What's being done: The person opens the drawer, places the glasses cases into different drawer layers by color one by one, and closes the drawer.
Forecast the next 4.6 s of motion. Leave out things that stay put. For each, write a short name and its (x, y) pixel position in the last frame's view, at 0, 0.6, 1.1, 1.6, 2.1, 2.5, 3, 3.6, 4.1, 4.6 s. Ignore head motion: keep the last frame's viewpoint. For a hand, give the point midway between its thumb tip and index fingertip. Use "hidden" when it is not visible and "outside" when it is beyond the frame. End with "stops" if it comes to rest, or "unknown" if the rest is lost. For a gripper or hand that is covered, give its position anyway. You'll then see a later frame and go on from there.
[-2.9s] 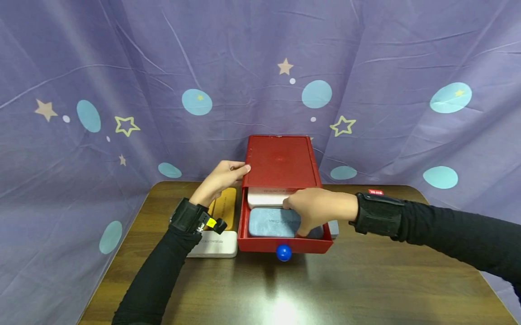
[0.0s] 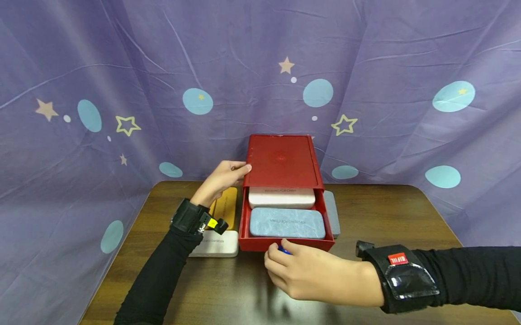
light blue glasses case: (287, 223) (287, 223) (287, 223) (287, 223) (288, 221) (287, 220) (287, 209) (286, 200) (285, 196) hidden
red drawer with blue knob: (287, 226) (287, 225) (287, 226) (287, 226) (287, 224) (286, 222) (286, 214) (285, 208) (284, 204) (283, 200)
right hand: (281, 273) (290, 271) (291, 274) (288, 275) (288, 271) (290, 269) (289, 251) (286, 234) (284, 227) (285, 220)

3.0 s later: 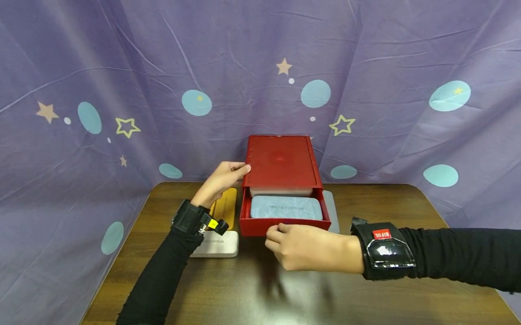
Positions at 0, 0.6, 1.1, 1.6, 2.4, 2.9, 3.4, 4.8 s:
light blue glasses case: (286, 209) (284, 200) (284, 196) hidden hidden hidden hidden hidden
red drawer with blue knob: (285, 214) (284, 208) (283, 204) (282, 200) (282, 197) stops
right hand: (288, 250) (285, 233) (283, 227) (284, 219) (282, 212) (283, 209) (283, 210) (277, 234)

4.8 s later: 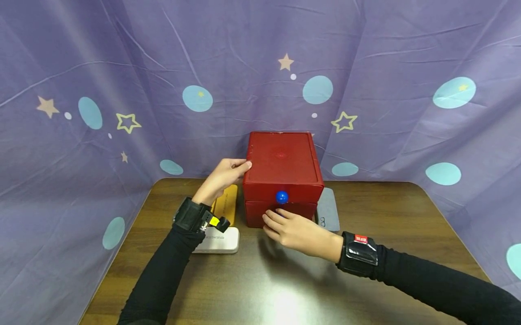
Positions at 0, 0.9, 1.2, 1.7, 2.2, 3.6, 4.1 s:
red drawer with blue knob: (281, 215) (281, 215) (281, 215) (281, 215) (281, 220) (283, 231) (284, 233)
right hand: (278, 232) (280, 221) (281, 222) (281, 231) (281, 244) (282, 274) (283, 281)

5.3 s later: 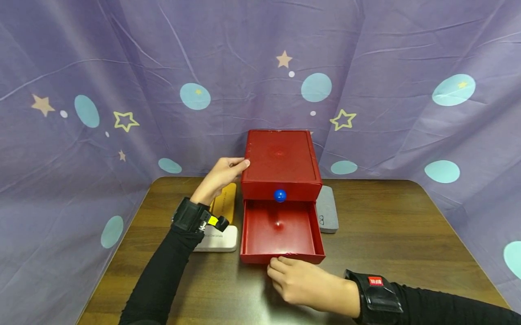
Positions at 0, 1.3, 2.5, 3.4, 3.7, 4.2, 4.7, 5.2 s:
left hand: (252, 161) (253, 162) (230, 192) (217, 231) (215, 235) (216, 238) (215, 241) (215, 243)
right hand: (281, 285) (288, 198) (317, 162) stops

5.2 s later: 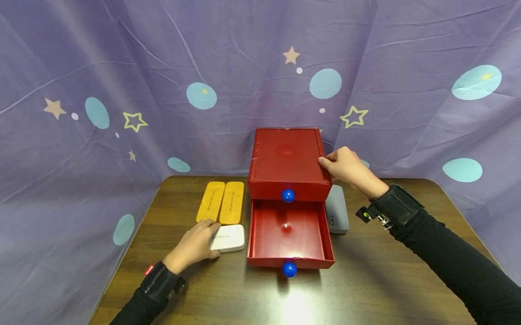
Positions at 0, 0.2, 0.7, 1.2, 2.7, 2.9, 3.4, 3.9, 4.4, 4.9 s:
white glasses case: (220, 238) (220, 238) (220, 241) (220, 242) (229, 221) (246, 220) (282, 224) (289, 224) (290, 226) (290, 221)
left hand: (223, 242) (223, 242) (221, 246) (219, 249) (231, 226) (248, 227) (280, 231) (290, 227) stops

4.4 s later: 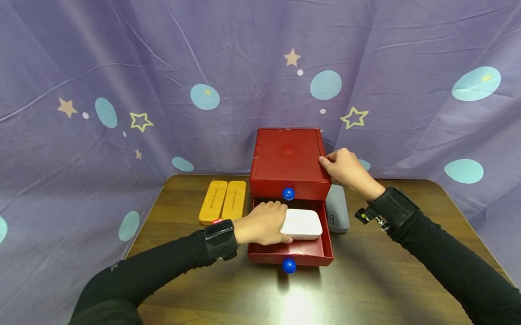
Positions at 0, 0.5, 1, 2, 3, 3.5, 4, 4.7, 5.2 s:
white glasses case: (290, 224) (290, 218) (290, 216) (288, 212) stops
left hand: (293, 228) (294, 224) (290, 227) (284, 223) (285, 223) (282, 221) (275, 198) (233, 184) (221, 179)

